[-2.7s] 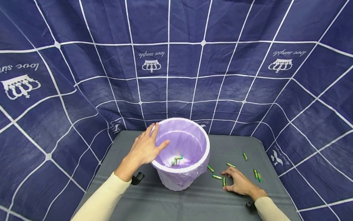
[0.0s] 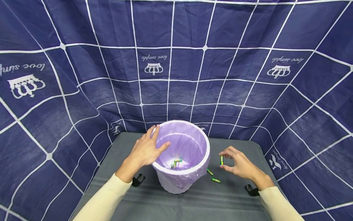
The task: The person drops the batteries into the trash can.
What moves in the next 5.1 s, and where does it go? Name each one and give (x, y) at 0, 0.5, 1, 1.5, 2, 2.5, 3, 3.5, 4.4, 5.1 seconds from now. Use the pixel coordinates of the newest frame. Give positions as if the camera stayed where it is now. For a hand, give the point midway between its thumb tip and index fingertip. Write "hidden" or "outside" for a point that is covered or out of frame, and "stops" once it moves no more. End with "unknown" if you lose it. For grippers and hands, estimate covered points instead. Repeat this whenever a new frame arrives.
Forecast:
green and yellow battery: (222, 160) (220, 150) (219, 143) (214, 135) (204, 128) (192, 124) (179, 121) (176, 121) hidden hidden
right hand: (219, 163) (217, 153) (217, 146) (213, 137) (201, 130) (188, 125) (174, 123) (171, 122) (188, 127) (209, 138)

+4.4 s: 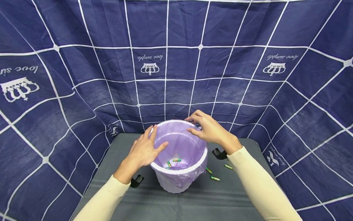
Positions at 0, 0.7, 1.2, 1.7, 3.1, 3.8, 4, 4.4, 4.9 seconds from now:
right hand: (185, 126) (207, 137) (213, 154) (214, 168) (213, 183) (214, 186) (215, 186) (215, 186) (216, 183)

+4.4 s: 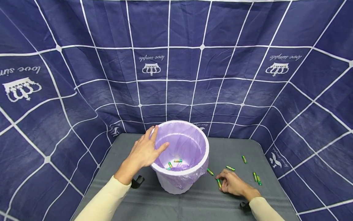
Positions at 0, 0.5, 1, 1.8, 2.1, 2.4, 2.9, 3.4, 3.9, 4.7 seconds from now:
green and yellow battery: (219, 183) (220, 181) (221, 175) (221, 158) (222, 150) (220, 143) (214, 131) (201, 123) (185, 118) (176, 123)
right hand: (217, 187) (218, 185) (218, 179) (219, 161) (220, 153) (218, 146) (211, 134) (198, 125) (181, 120) (172, 124)

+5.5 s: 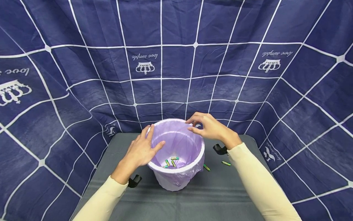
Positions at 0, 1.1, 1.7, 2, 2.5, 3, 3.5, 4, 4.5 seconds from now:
right hand: (186, 127) (206, 142) (209, 155) (208, 161) (204, 169) (205, 170) stops

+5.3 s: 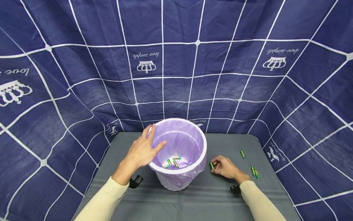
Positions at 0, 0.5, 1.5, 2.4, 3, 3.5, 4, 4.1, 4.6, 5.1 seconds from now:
green and yellow battery: (212, 166) (212, 160) (212, 137) (197, 119) (177, 117) (174, 119) hidden hidden hidden hidden
right hand: (210, 170) (211, 164) (211, 140) (196, 122) (175, 119) (172, 119) (181, 121) (184, 121) (201, 123) (217, 133)

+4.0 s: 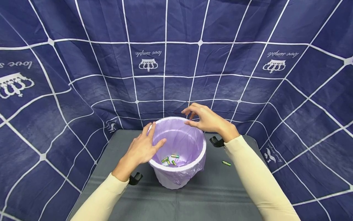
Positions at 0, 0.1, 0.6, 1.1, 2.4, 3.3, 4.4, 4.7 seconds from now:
green and yellow battery: (227, 163) (227, 163) (227, 163) (227, 163) (227, 163) (224, 163) (222, 159) (220, 154)
right hand: (182, 119) (185, 119) (202, 122) (217, 133) (224, 162) (220, 167) (219, 163) (217, 158)

